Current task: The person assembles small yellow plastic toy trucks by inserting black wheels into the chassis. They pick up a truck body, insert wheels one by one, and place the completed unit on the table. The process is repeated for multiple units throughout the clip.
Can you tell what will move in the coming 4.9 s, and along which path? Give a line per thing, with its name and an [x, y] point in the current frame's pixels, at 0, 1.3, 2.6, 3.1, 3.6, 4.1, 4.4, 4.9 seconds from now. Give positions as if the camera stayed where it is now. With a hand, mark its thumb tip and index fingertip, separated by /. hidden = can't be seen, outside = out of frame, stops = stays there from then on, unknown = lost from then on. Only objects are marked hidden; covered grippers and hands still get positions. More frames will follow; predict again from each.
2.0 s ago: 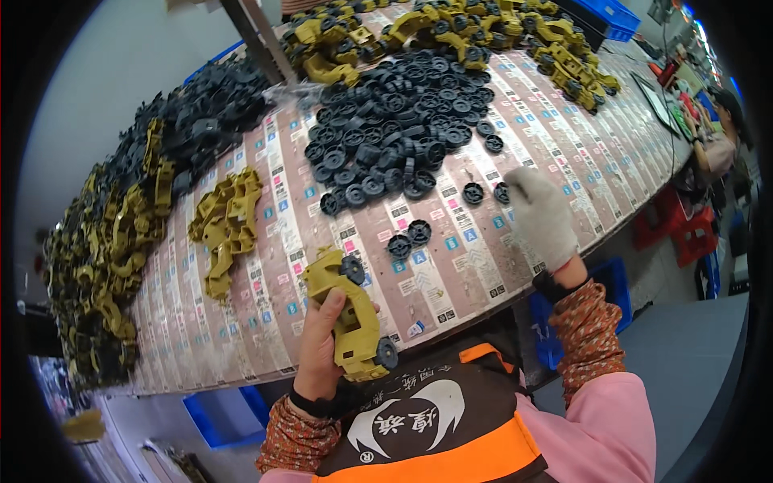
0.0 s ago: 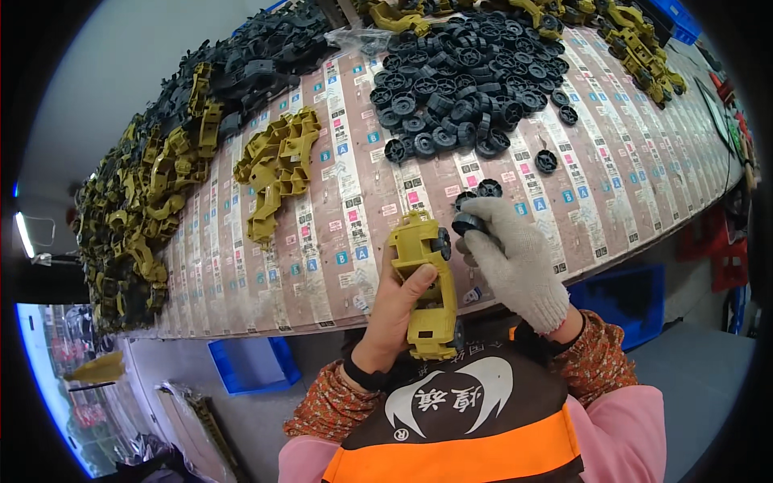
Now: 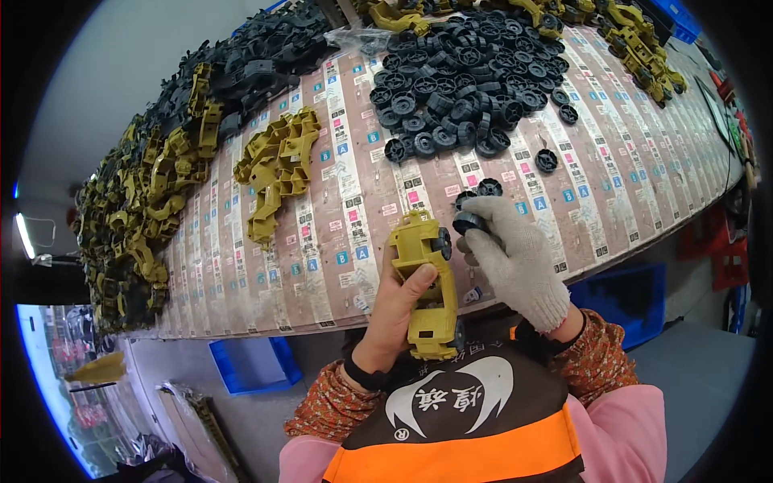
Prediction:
yellow toy truck body: [425, 287] [410, 235] hidden hidden hidden hidden hidden hidden
yellow toy truck body: [296, 152] [296, 152] [305, 130] [329, 198] [412, 284] [429, 290] [432, 288] [440, 291]
black toy wheel: [470, 223] [492, 210] [492, 210] [491, 211] [454, 224] [454, 238] [454, 241] hidden
left hand: [430, 264]/[419, 236] [408, 225]/[374, 205] [323, 141]/[298, 122] [304, 185]/[318, 146] [392, 248]/[416, 238] [423, 265]/[420, 238] [431, 266]/[423, 242] [459, 297]/[435, 253]
right hand: [471, 237]/[469, 213] [445, 293]/[439, 218] [522, 142]/[512, 125] [501, 212]/[492, 192] [459, 231]/[457, 209] [463, 253]/[453, 221] [461, 257]/[456, 223] [472, 284]/[460, 253]

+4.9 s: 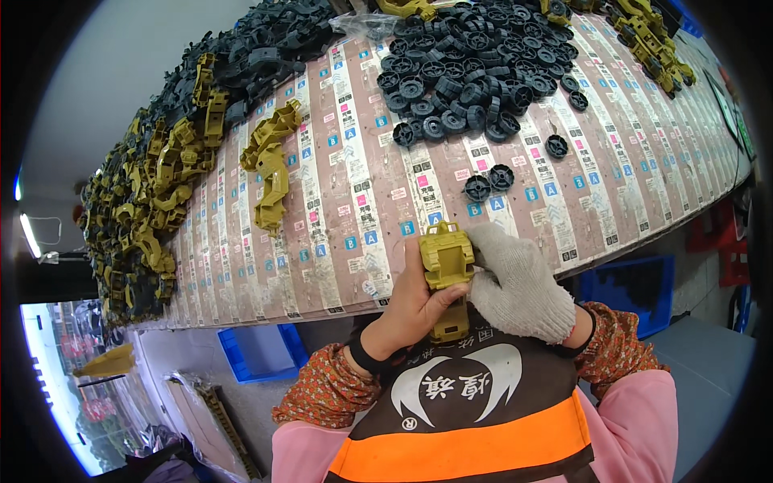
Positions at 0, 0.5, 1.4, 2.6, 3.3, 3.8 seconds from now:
yellow toy truck body: [447, 278] [427, 266] [375, 275] [403, 259] [434, 240] [415, 264]
black toy wheel: [477, 188] [468, 211] [450, 255] hidden hidden hidden
left hand: [466, 285]/[442, 240] [428, 227]/[414, 201] [365, 234]/[377, 225] [434, 254]/[377, 206] [404, 237]/[402, 202] [403, 230]/[415, 213]
right hand: [479, 271]/[467, 239] [504, 186]/[482, 166] [453, 268]/[451, 250] [474, 292]/[454, 263] [490, 270]/[485, 249] [508, 182]/[511, 165]

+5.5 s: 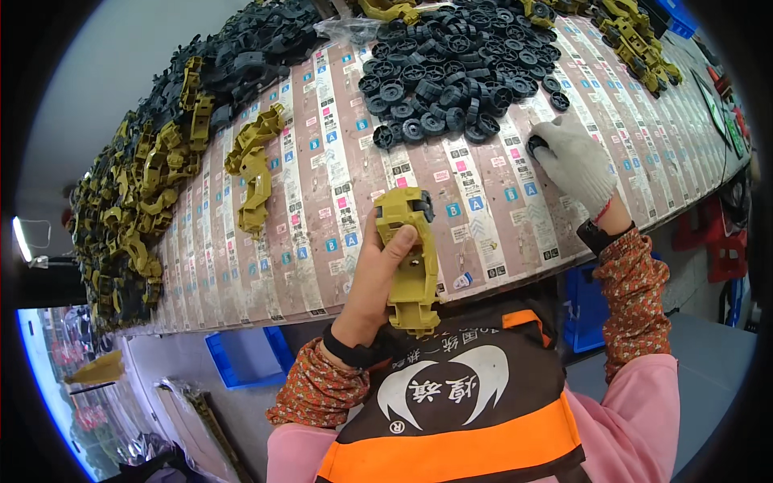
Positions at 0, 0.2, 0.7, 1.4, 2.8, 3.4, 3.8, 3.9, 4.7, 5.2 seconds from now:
yellow toy truck body: [411, 260] [405, 261] [398, 253] [387, 250] hidden hidden hidden hidden hidden hidden
yellow toy truck body: [255, 134] [255, 134] [255, 134] [255, 134] [255, 134] [303, 133] [313, 137] [291, 113] [374, 266] [392, 269]
yellow toy truck body: [254, 193] [254, 193] [254, 193] [254, 193] [254, 193] [311, 202] [323, 210] [311, 220] stops
black toy wheel: [425, 205] [412, 204] [391, 193] [380, 202] hidden hidden hidden hidden hidden hidden
black toy wheel: [537, 146] [516, 172] [444, 255] hidden hidden hidden hidden hidden hidden hidden
black toy wheel: hidden hidden hidden hidden hidden hidden hidden hidden [509, 153] [486, 193]
left hand: [410, 227]/[401, 204] [392, 224]/[399, 211] [382, 221]/[384, 209] [393, 240]/[324, 206] [227, 186]/[216, 175] [326, 145]/[303, 115] [331, 151]/[310, 123] [315, 124]/[287, 105] [350, 243]/[393, 225] [386, 247]/[398, 222]
right hand: [544, 141]/[544, 127] [515, 179]/[517, 166] [453, 264]/[445, 241] [454, 293]/[434, 259] [446, 30]/[442, 22] [523, 139]/[508, 112] [499, 158]/[478, 132] [506, 159]/[480, 134] [520, 156]/[516, 140] [486, 201]/[493, 184]

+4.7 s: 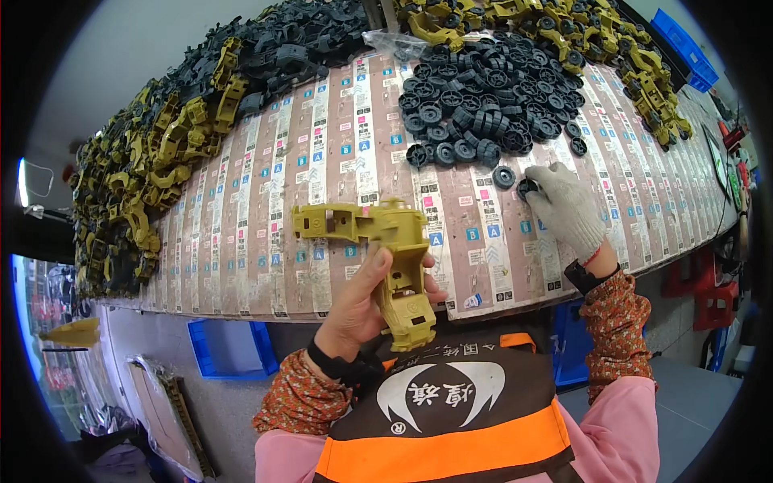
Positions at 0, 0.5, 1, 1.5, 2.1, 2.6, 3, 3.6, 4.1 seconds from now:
yellow toy truck body: [402, 275] [414, 282] [426, 289] [440, 283] [417, 263] [394, 251] [397, 251] [435, 255] [417, 272]
black toy wheel: [528, 188] [504, 223] [450, 242] [442, 233] [432, 222] [391, 203] [392, 203] [469, 235] [449, 226]
black toy wheel: [504, 178] [504, 178] [504, 178] [504, 178] [502, 177] [446, 269] [448, 275] [425, 304] [404, 327]
left hand: [379, 251]/[417, 241] [409, 260]/[419, 238] [426, 267]/[420, 242] [453, 286]/[428, 245] [421, 245]/[411, 223] [393, 227]/[388, 214] [406, 236]/[375, 212] [455, 259]/[417, 192] [394, 232]/[434, 239]
right hand: [537, 193]/[536, 178] [503, 229]/[512, 215] [455, 253]/[452, 230] [468, 270]/[458, 246] [509, 177]/[510, 159] [459, 280]/[445, 253] [456, 294]/[449, 263] [489, 266]/[477, 225] [443, 237]/[439, 200]

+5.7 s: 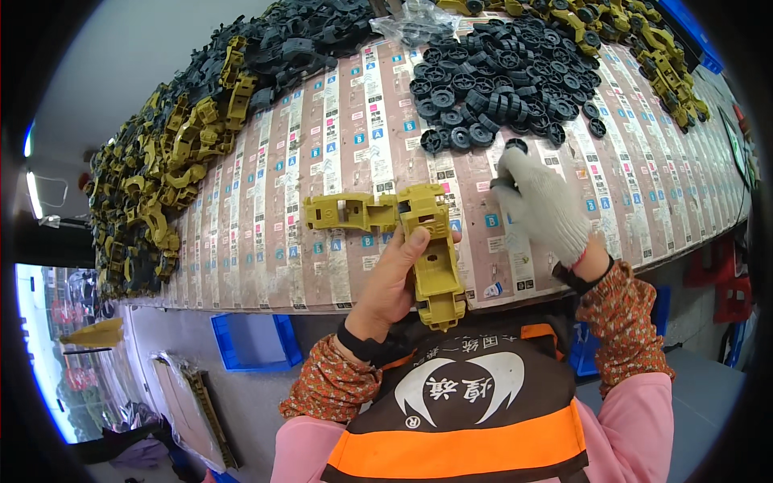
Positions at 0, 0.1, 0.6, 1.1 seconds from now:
yellow toy truck body: [432, 256] [437, 259] [442, 268] [443, 271]
black toy wheel: [502, 185] [480, 201] [470, 212] [472, 212]
left hand: [416, 227]/[437, 214] [425, 229]/[441, 219] [440, 241]/[441, 220] [440, 244]/[450, 235]
right hand: [503, 185]/[510, 174] [485, 202]/[486, 188] [480, 226]/[474, 202] [490, 221]/[480, 203]

